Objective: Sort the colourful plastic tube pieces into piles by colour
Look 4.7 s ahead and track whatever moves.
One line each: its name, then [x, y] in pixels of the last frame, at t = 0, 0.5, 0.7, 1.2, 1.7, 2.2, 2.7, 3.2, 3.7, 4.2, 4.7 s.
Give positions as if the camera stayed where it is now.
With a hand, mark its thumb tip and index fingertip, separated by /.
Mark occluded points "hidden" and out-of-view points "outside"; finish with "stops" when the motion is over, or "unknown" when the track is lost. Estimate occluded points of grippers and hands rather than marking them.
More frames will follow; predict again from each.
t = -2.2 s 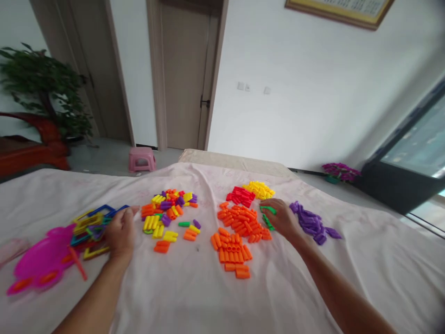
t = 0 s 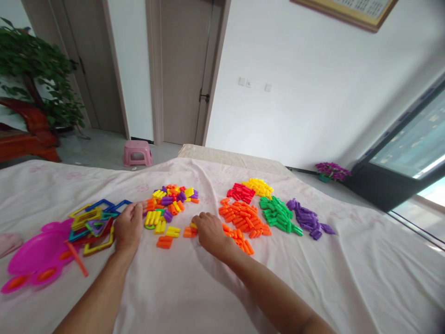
yellow single tube piece: [193, 225] [245, 185] [261, 182] hidden hidden hidden hidden hidden hidden hidden hidden
purple single tube piece: [199, 220] [199, 220] [199, 220] [199, 220] [196, 219] [288, 205] hidden hidden hidden hidden hidden
purple double tube piece: [168, 216] [168, 216] [168, 216] [168, 216] [168, 216] [168, 216] [168, 216] [168, 216] [167, 214] [223, 203] [315, 227]
right hand: [202, 229]/[194, 226] [250, 188]/[244, 186] [264, 183]/[262, 181] [238, 188]/[234, 187] [199, 221]/[193, 219] [287, 206]/[287, 202] [318, 216]/[317, 214] [207, 223]/[200, 220] [166, 217]/[164, 210] [223, 208]/[220, 199] [313, 225]/[318, 220]

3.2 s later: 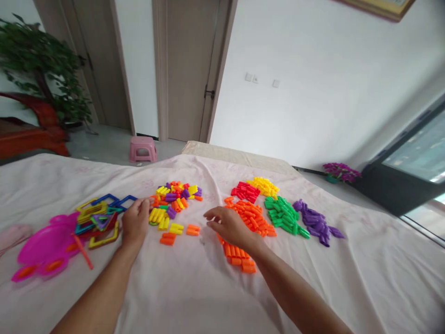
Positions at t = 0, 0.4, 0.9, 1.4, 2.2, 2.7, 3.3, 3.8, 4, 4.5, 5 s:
purple double tube piece: [171, 212] [171, 210] [228, 201] [323, 230] hidden hidden hidden hidden hidden hidden hidden
orange double tube piece: [193, 230] [193, 230] [193, 230] [193, 230] [193, 230] [216, 221] [218, 241] stops
yellow double tube piece: [177, 229] [177, 229] [177, 229] [177, 229] [177, 229] [177, 229] [177, 229] [177, 229] [175, 228] [245, 188] [266, 181]
right hand: [211, 222]/[204, 218] [170, 213]/[168, 207] [227, 207]/[224, 197] [322, 228]/[327, 223] [202, 230]/[198, 222] [218, 227]/[213, 218] [229, 232]/[223, 226] [184, 232]/[179, 223] [177, 234]/[174, 229] [247, 191]/[244, 187] [268, 182]/[268, 180]

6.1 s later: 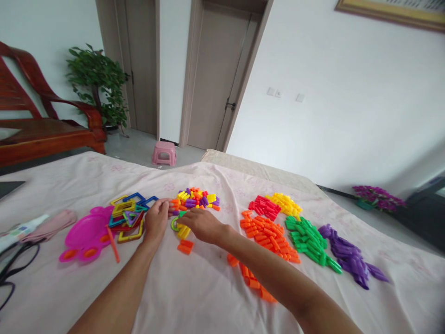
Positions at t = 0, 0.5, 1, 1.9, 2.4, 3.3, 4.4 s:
yellow multi-tube piece: [179, 225] [277, 192] [298, 204] hidden hidden hidden hidden
yellow double tube piece: [211, 199] [211, 199] [211, 199] [214, 199] [287, 195] hidden hidden
lime green triangle tile: [174, 224] [174, 224] [177, 225] [178, 215] [179, 215] hidden [178, 217]
left hand: [169, 202]/[172, 200] [177, 208]/[174, 212] [176, 221]/[171, 220] [178, 212]/[175, 214] [178, 213]/[175, 213] [209, 210]/[206, 209] [167, 202]/[166, 196]
right hand: [189, 225]/[178, 224] [278, 194]/[276, 191] [299, 207]/[298, 204] [214, 202]/[211, 194] [286, 196]/[290, 193] [227, 214]/[227, 201] [289, 188]/[284, 193]

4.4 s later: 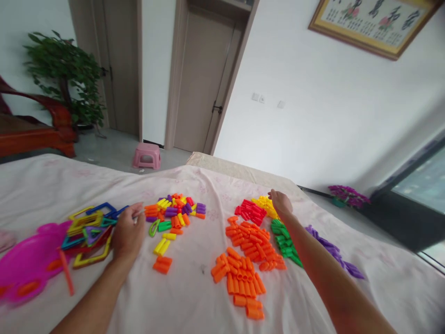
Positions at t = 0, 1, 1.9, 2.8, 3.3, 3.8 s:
yellow tube piece: hidden hidden hidden [152, 209] [219, 191] [257, 195]
left hand: [142, 212]/[141, 205] [147, 218]/[151, 211] [145, 218]/[149, 213] [131, 210]/[135, 205] [140, 213]/[139, 206] [141, 214]/[138, 205]
right hand: [272, 191]/[269, 195] [166, 205]/[164, 201] [283, 204]/[280, 201] [155, 212]/[147, 204] [220, 192]/[218, 188] [260, 195]/[260, 195]

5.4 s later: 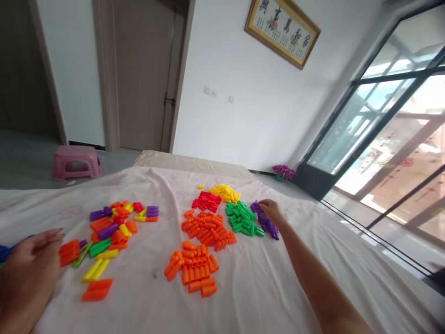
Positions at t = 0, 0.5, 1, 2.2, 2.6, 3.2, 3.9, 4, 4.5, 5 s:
purple multi-tube piece: [152, 212] [152, 212] [152, 212] [281, 224] hidden hidden hidden hidden hidden hidden
yellow tube piece: hidden hidden hidden [143, 211] [143, 211] [146, 209] [214, 188] [213, 188] hidden hidden
yellow single tube piece: [140, 219] [140, 219] [140, 219] [140, 219] [140, 219] [140, 219] [140, 219] [140, 219] [140, 219] [160, 198]
right hand: [258, 204]/[257, 204] [271, 206]/[267, 203] [166, 213]/[159, 207] [284, 221]/[283, 219] [234, 198]/[230, 197] [146, 213]/[140, 211] [216, 188]/[215, 186] [216, 187]/[214, 186] [158, 207]/[152, 207] [162, 201]/[155, 196]

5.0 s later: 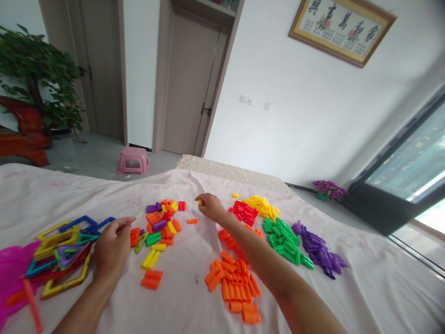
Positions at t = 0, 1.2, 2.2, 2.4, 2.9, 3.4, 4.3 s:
orange tube piece: [176, 225] [176, 225] [232, 236] [257, 243] [264, 238] hidden hidden
orange single tube piece: [192, 221] [192, 221] [192, 221] [192, 221] [192, 221] [192, 221] [217, 214]
right hand: [202, 206]/[196, 200] [183, 219]/[180, 217] [234, 242]/[232, 232] [258, 252]/[257, 246] [266, 242]/[263, 239] [266, 238]/[260, 231] [218, 218]/[213, 212]

